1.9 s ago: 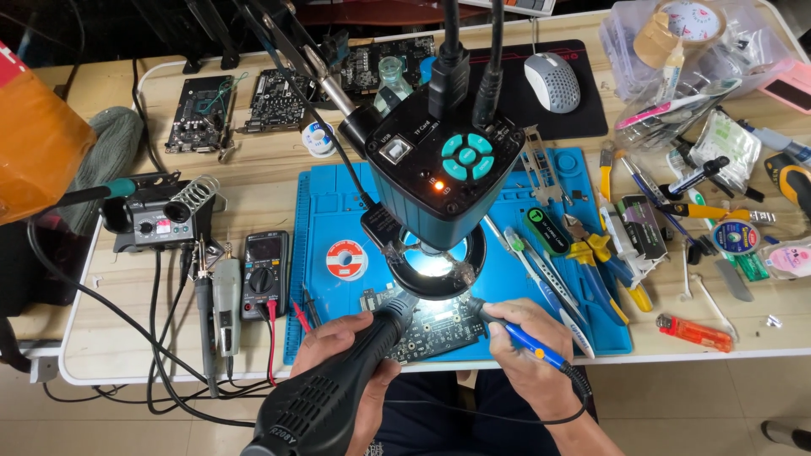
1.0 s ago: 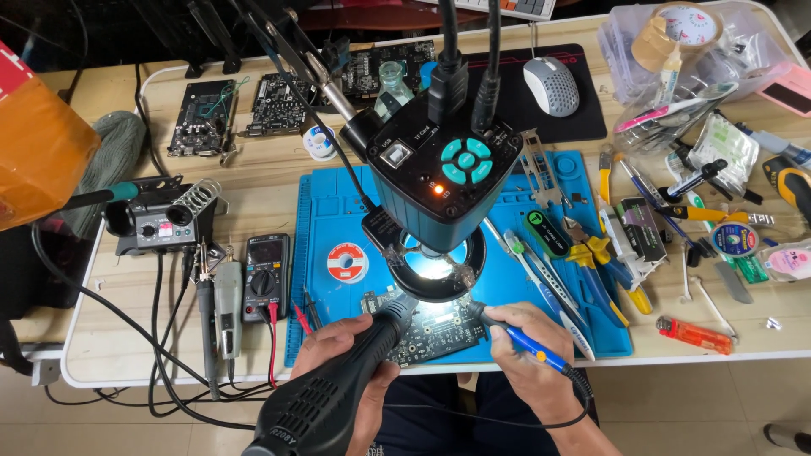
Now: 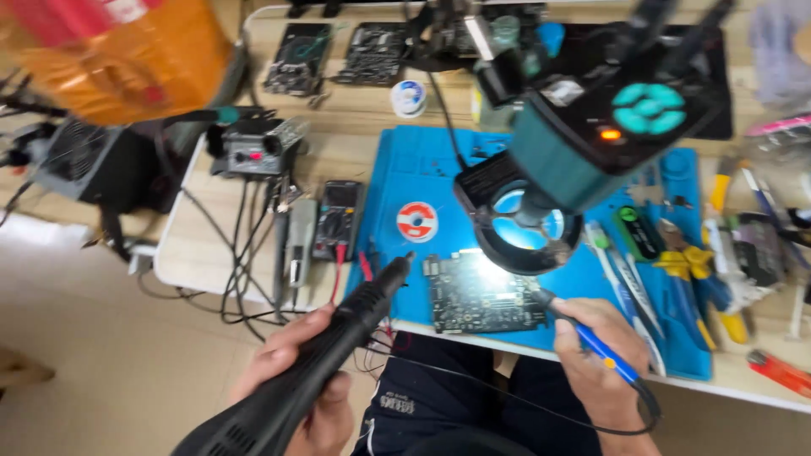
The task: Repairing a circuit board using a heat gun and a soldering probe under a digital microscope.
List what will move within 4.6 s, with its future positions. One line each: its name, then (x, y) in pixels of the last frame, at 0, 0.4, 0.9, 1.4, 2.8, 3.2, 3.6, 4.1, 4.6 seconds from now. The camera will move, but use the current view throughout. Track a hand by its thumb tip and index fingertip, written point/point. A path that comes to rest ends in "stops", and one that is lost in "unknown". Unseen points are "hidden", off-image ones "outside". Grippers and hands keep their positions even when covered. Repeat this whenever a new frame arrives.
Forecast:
black heat gun: (298, 380) (19, 396) (134, 199) (197, 150) (225, 174) stops
blue soldering iron: (597, 347) (594, 343) (593, 344) (596, 346) (584, 358) (572, 358) (589, 375) (573, 358) (568, 363)
metal tweezers: (640, 289) (640, 289) (640, 289) (640, 289) (640, 289) (640, 289) (622, 321) (592, 376) outside
left hand: (335, 382)/(285, 352) (59, 358)/outside (99, 211)/(117, 200) (163, 174)/(195, 162) (172, 219)/(177, 213) unknown
right hand: (562, 316)/(556, 310) (562, 317)/(560, 309) (562, 316)/(560, 310) (562, 317)/(558, 311) (556, 324)/(549, 313) (549, 326)/(534, 309) (572, 339)/(568, 319) (574, 332)/(572, 319) (544, 325)/(539, 315)

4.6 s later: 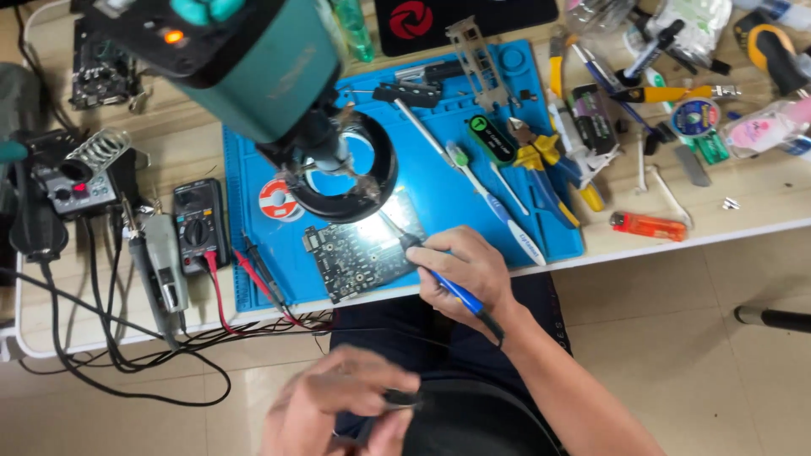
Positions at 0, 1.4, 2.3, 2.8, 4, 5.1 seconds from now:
blue soldering iron: (451, 288) (452, 288) (447, 295) (449, 302) stops
metal tweezers: (398, 399) (331, 391) (300, 183) (299, 194) hidden (300, 189)
left hand: (407, 396)/(379, 393) (350, 390)/(345, 376) (326, 191)/(323, 199) (324, 197)/(319, 208) (338, 201)/(335, 213) (333, 190)/(330, 210)
right hand: (424, 260)/(409, 253) (423, 258)/(407, 254) (415, 269)/(399, 258) (415, 273)/(403, 261) (417, 272)/(402, 261) (419, 271)/(396, 263)

